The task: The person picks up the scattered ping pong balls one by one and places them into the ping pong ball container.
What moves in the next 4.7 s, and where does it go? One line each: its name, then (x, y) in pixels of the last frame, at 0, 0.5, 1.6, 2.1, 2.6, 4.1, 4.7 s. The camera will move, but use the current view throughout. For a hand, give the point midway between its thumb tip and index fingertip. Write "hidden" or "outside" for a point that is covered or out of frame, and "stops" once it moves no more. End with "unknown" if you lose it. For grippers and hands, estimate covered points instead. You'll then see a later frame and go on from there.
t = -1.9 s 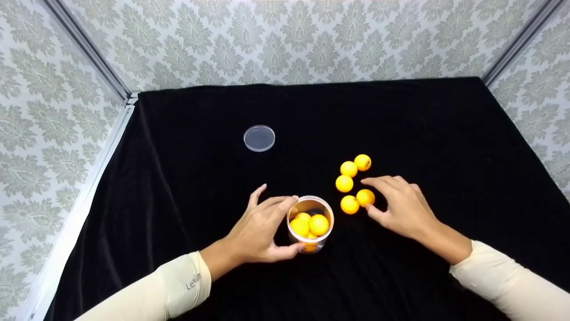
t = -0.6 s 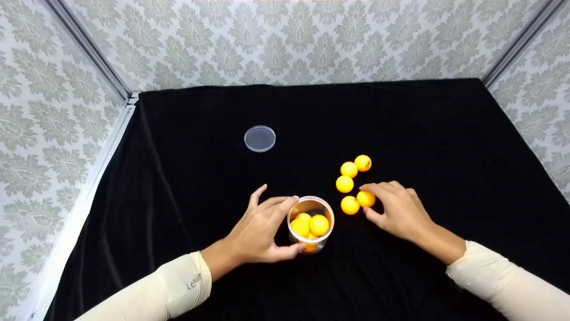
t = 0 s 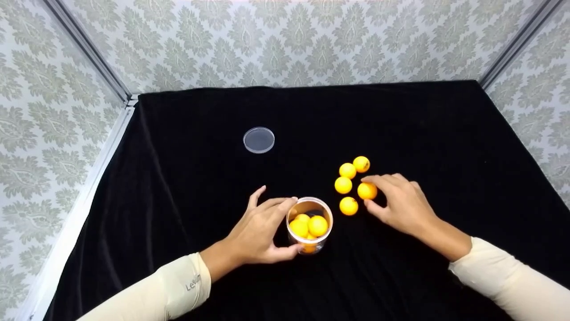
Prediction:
orange ping pong ball: (367, 191) (361, 183) (323, 210) (318, 220) (314, 232) stops
right hand: (358, 189) (352, 181) (315, 210) (309, 218) (311, 219) (343, 192) (340, 200)

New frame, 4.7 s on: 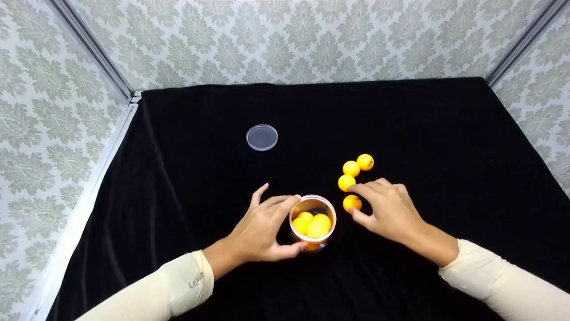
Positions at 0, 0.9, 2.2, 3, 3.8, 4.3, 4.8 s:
orange ping pong ball: (352, 204) (352, 204) (350, 197) (343, 188) (317, 205) (317, 206) (310, 211)
right hand: (344, 198) (343, 203) (340, 196) (333, 187) (306, 204) stops

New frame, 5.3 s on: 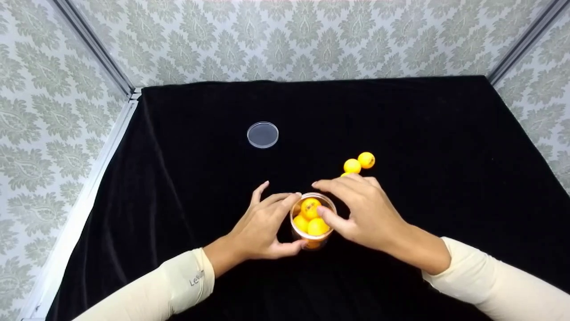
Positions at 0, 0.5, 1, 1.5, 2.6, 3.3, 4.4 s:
right hand: (311, 195) (329, 174) (342, 162) (353, 154) (356, 159) (359, 158) (351, 165)

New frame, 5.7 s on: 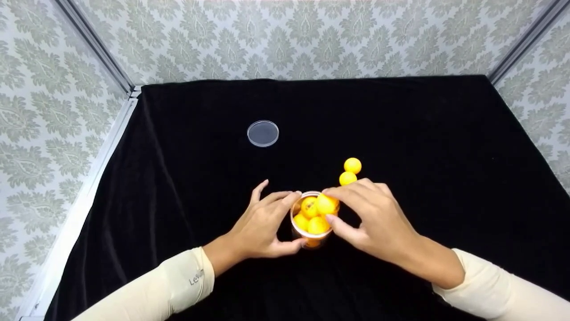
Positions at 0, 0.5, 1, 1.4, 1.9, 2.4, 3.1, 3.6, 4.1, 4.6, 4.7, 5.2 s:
right hand: (320, 203) (319, 204) (321, 203) (324, 197) (336, 175) (344, 169) (343, 173) (342, 178) (340, 178) (340, 177) (339, 177) (333, 176)

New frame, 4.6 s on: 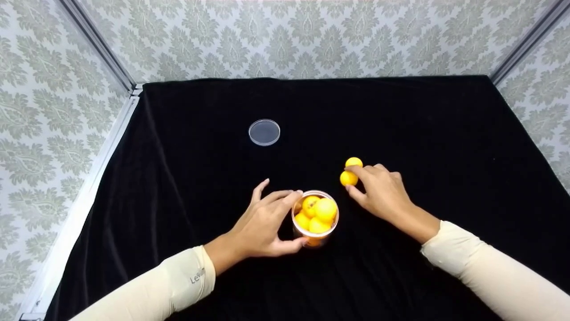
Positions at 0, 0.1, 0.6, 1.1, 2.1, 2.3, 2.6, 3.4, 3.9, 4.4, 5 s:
orange ping pong ball: (349, 178) (348, 178) (341, 176) (331, 179) (311, 204) (304, 211) stops
right hand: (341, 177) (341, 176) (334, 175) (324, 178) (303, 204) (303, 204) (304, 204) (321, 180) (346, 155) (354, 153) (346, 162)

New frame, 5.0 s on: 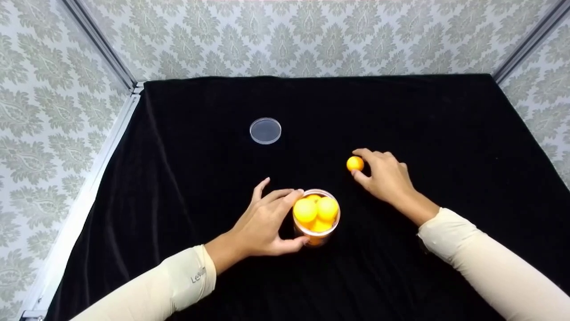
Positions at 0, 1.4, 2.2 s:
orange ping pong ball: (355, 164) (336, 167) (316, 188)
right hand: (347, 161) (329, 166) (309, 186)

